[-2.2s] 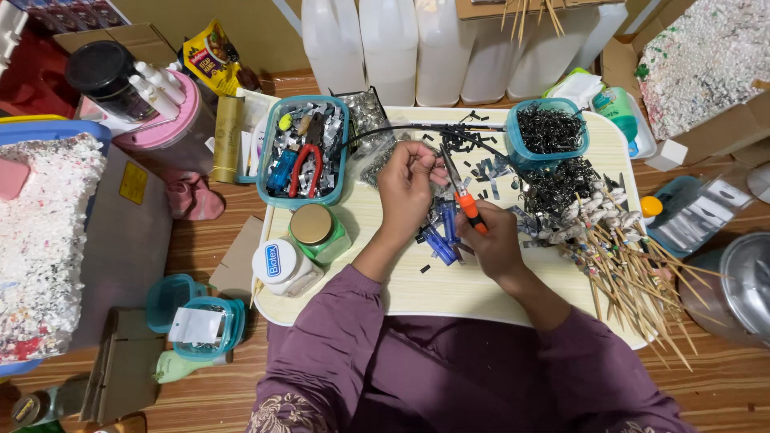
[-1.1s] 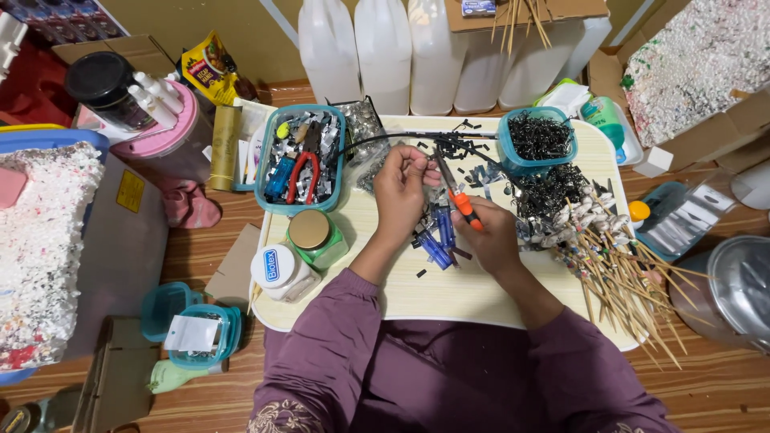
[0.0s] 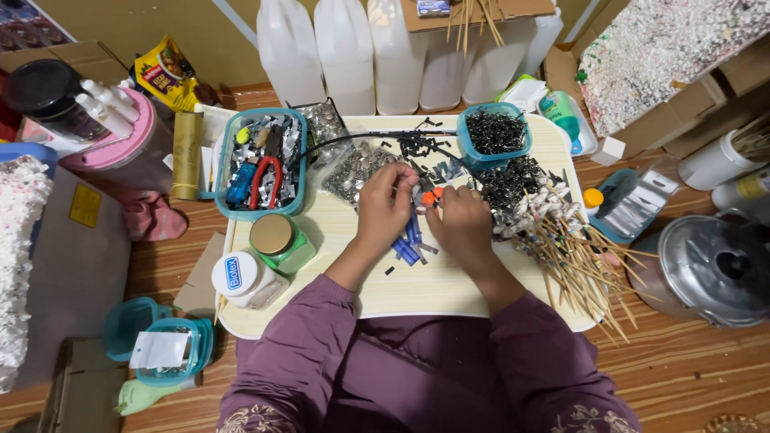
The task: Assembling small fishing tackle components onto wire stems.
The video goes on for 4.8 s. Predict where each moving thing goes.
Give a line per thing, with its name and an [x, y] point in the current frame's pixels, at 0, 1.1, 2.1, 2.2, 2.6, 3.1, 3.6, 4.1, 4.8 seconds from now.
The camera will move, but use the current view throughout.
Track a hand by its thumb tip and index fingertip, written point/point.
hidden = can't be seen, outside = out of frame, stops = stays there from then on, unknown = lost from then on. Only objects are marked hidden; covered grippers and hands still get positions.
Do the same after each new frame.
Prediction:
orange-handled pliers: [431, 194] [437, 210] stops
thin wire stem with small tackle parts: [414, 172] [412, 170] [381, 192] [380, 191] [391, 200] [398, 195] [389, 189] [397, 193] [399, 191]
left hand: [417, 176]/[413, 176] [411, 178]/[417, 171] [380, 193]/[382, 191] [379, 193]/[381, 191] [379, 208]/[387, 202] [394, 204]/[397, 197] [383, 193]/[385, 186] [392, 196]/[391, 195] [395, 197]/[396, 191]
right hand: [431, 210]/[445, 207] [475, 174]/[468, 163] [392, 220]/[390, 216] [393, 215]/[389, 213] [395, 206]/[393, 201] [398, 197]/[398, 190] [398, 209]/[396, 205] [402, 198]/[401, 193] [404, 198]/[400, 190]

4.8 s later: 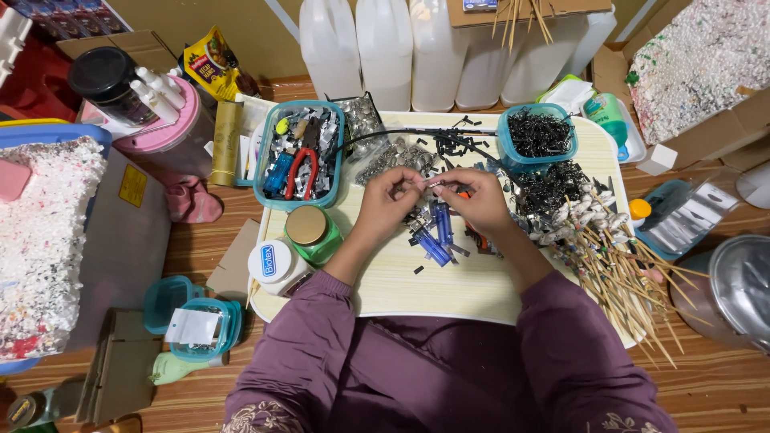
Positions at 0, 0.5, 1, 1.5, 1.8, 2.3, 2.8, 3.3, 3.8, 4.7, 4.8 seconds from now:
thin wire stem with small tackle parts: [430, 183] [437, 184] [455, 175] [456, 172] [454, 171] [451, 170] [453, 169] [456, 168] [463, 172] stops
left hand: [424, 189]/[427, 182] [425, 186]/[429, 183] [464, 177]/[462, 173] [460, 176]/[459, 174] [459, 176]/[457, 173] [447, 166]/[448, 165] [453, 170]/[451, 169] [457, 175]/[456, 174] [464, 177]/[463, 176] stops
right hand: [434, 190]/[431, 181] [468, 167]/[465, 161] [476, 197]/[479, 193] [476, 181]/[474, 170] [474, 180]/[474, 179] [478, 168]/[476, 164] [488, 183]/[479, 178] [491, 183]/[482, 182] [494, 193]/[480, 184] [492, 174]/[482, 166] [493, 174]/[486, 171]

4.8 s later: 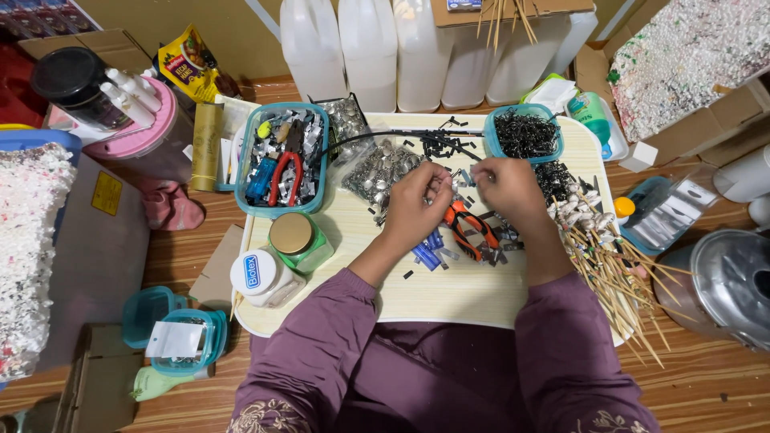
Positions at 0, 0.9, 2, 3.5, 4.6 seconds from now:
left hand: [452, 183]/[451, 181] [438, 172]/[439, 170] [445, 178]/[444, 176] [441, 173]/[441, 165] [431, 174]/[433, 166]
right hand: [479, 177]/[473, 173] [462, 189]/[454, 176] [468, 191]/[466, 174] [446, 183]/[443, 173] [448, 181]/[446, 170]

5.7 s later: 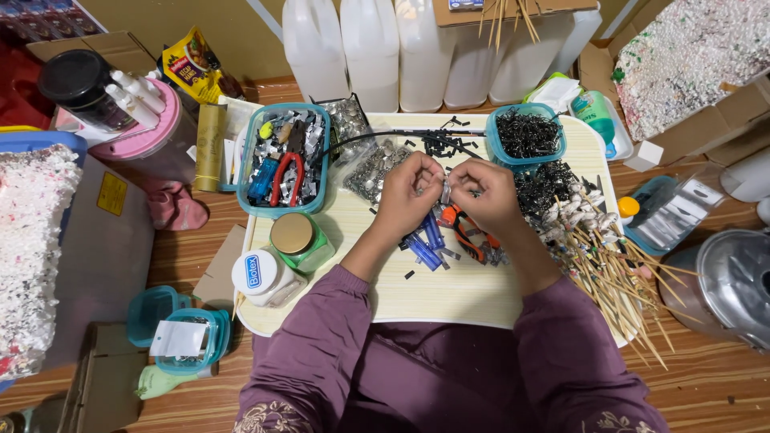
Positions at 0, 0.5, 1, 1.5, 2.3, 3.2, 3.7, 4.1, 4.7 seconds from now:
translucent white lighter: hidden hidden hidden hidden hidden hidden [413, 184] [397, 174] [422, 184]
left hand: [439, 178]/[441, 173] [444, 177]/[444, 175] [445, 180]/[445, 178] [451, 183]/[451, 180] [441, 176]/[442, 171] [404, 163]/[412, 157] [425, 188]/[407, 176] [410, 178]/[406, 174] [433, 193]/[423, 177]

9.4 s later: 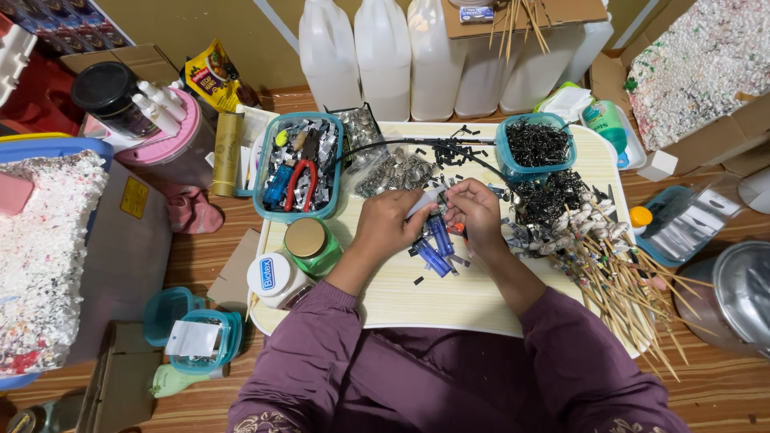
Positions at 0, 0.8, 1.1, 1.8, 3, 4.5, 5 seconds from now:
thin wire stem with small tackle parts: [443, 194] [443, 195] [444, 194] [444, 195] [451, 189] [426, 196] [426, 200]
left hand: [432, 209]/[425, 194] [432, 208]/[425, 193] [432, 209]/[425, 192] [432, 208]/[425, 193] [418, 199]/[414, 170] [420, 191]/[417, 192] [421, 196]/[420, 201]
right hand: [450, 194]/[448, 193] [450, 194]/[448, 194] [450, 193]/[448, 193] [451, 193]/[449, 193] [461, 185]/[458, 188] [435, 205]/[431, 202] [435, 204]/[433, 202]

